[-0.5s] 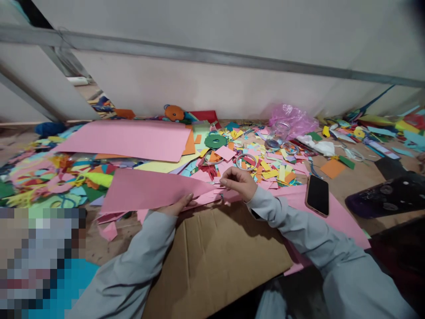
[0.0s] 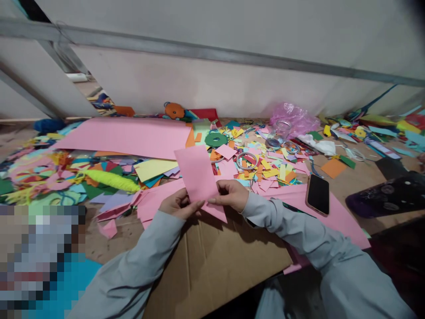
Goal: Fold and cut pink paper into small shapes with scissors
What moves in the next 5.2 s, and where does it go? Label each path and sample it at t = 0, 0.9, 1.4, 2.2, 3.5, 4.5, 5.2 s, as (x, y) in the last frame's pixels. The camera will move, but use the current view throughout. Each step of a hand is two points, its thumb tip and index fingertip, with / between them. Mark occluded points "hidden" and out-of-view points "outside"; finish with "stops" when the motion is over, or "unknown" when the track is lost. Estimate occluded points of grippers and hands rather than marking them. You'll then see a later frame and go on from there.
pink paper sheet: (199, 177) (215, 186) (222, 196) (220, 192) (218, 183) (219, 182) (211, 187)
left hand: (207, 199)/(201, 188) (206, 199)/(207, 206) (203, 198)/(200, 211) (204, 196)/(198, 208) (205, 195)/(205, 207) (204, 198)/(199, 211) (201, 196)/(191, 210)
right hand: (208, 204)/(212, 196) (213, 196)/(211, 187) (225, 187)/(218, 191) (217, 187)/(213, 183) (215, 189)/(211, 188) (213, 194)/(211, 184) (224, 172)/(224, 158)

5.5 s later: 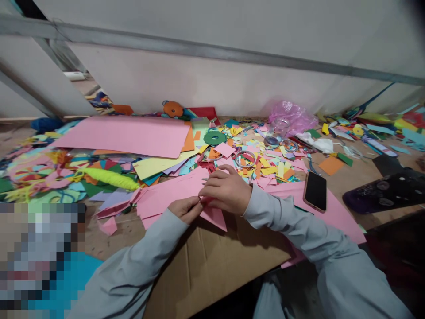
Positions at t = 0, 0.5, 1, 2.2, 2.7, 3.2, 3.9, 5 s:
pink paper sheet: (214, 214) (215, 195) (214, 179) (211, 204) (208, 176) (215, 177) (207, 182) (186, 174)
small metal scissors: (205, 181) (205, 181) hidden hidden hidden hidden hidden (225, 172)
left hand: (203, 203)/(198, 214) (203, 201)/(190, 214) (202, 194)/(196, 208) (201, 199)/(195, 210) (191, 191)/(188, 201) (189, 192)/(196, 180) (202, 192)/(197, 190) (184, 185)/(178, 183)
right hand: (206, 201)/(202, 195) (222, 168)/(225, 171) (209, 190)/(208, 185) (208, 191)/(204, 184) (227, 159)/(231, 161) (209, 184)/(206, 189) (207, 193)/(206, 184) (230, 175)/(228, 173)

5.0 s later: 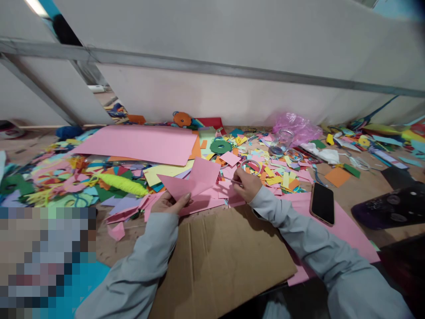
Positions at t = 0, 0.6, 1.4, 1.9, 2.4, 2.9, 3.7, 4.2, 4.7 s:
pink paper sheet: (193, 182) (191, 184) (194, 185) (194, 184) (194, 185) (195, 185) (199, 187) (201, 190) (201, 193)
small metal scissors: (231, 181) (222, 187) (221, 187) (220, 187) (221, 187) (221, 188) (219, 189) stops
left hand: (191, 193)/(185, 191) (191, 193)/(184, 190) (194, 195)/(187, 192) (194, 195)/(187, 191) (195, 196)/(187, 191) (194, 195)/(188, 192) (199, 198)/(192, 195) (206, 200)/(199, 196) (207, 201)/(199, 197)
right hand: (235, 184)/(233, 181) (225, 184)/(222, 195) (223, 185)/(221, 196) (222, 186)/(221, 195) (223, 186)/(221, 195) (221, 186)/(221, 196) (220, 188)/(220, 197) (219, 190)/(225, 203) (219, 190)/(227, 203)

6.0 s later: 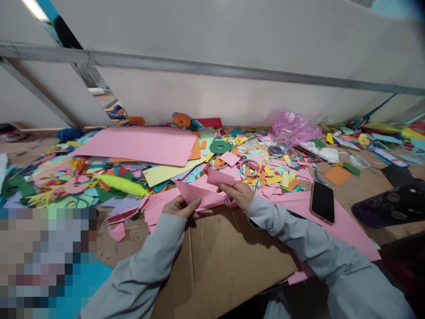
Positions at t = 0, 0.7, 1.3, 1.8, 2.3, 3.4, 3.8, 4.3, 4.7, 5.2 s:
pink paper sheet: (198, 196) (213, 195) (210, 194) (211, 191) (212, 191) (214, 188) (212, 191) (211, 192) (201, 189) (215, 190)
small pink rectangular paper offcut: (220, 178) (216, 180) (211, 181) stops
left hand: (204, 198)/(198, 199) (197, 200)/(202, 187) (207, 200)/(199, 208) (212, 204)/(205, 211) (213, 204)/(206, 211) (211, 204)/(210, 208) (212, 205)/(208, 213) (209, 206)/(208, 211) (203, 201)/(198, 208) (209, 203)/(206, 214)
right hand: (220, 186)/(219, 193) (218, 200)/(211, 199) (213, 213)/(210, 207) (214, 202)/(219, 201) (215, 200)/(223, 194) (216, 196)/(223, 194) (214, 200)/(221, 197) (211, 209)/(216, 201) (219, 191)/(224, 192) (214, 204)/(218, 196)

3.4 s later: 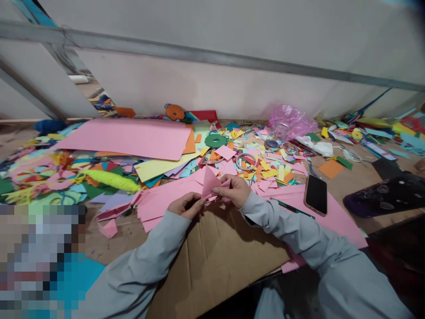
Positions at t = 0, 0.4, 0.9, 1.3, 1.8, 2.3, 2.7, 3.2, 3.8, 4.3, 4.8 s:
pink paper sheet: (210, 183) (208, 186) (206, 187) (196, 184) (210, 184) (211, 187) (212, 188) (215, 194) (214, 192) (212, 194) (210, 193)
left hand: (207, 199)/(206, 203) (207, 200)/(204, 207) (205, 200)/(203, 206) (198, 195)/(193, 203) (204, 197)/(201, 208) (202, 199)/(200, 210) (204, 199)/(200, 212) (203, 195)/(203, 213) (208, 199)/(203, 215) (202, 198)/(201, 210) (203, 195)/(203, 209)
right hand: (211, 190)/(218, 188) (209, 194)/(217, 191) (206, 203)/(211, 195) (215, 185)/(220, 186) (210, 198)/(213, 191) (210, 198)/(209, 188) (210, 197)/(209, 191) (215, 197)/(213, 192) (214, 197)/(211, 189) (211, 193)/(211, 181) (214, 189)/(214, 180)

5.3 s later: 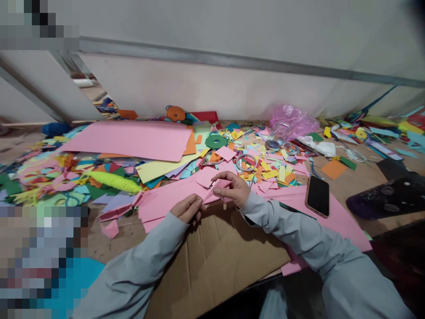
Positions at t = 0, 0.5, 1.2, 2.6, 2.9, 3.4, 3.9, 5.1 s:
pink paper sheet: (210, 194) (211, 192) (208, 190) (209, 194) (207, 195) (213, 193) (207, 204) (213, 188)
left hand: (204, 197)/(202, 209) (206, 197)/(202, 210) (200, 195)/(197, 207) (206, 201)/(203, 212) (206, 202)/(202, 212) (207, 202)/(202, 212) (207, 207)/(203, 218) (204, 197)/(204, 207)
right hand: (213, 191)/(213, 181) (208, 198)/(209, 182) (210, 192)/(221, 190) (212, 186)/(216, 191) (214, 189)/(218, 190) (208, 196)/(211, 195) (205, 207)/(209, 205) (210, 192)/(214, 188)

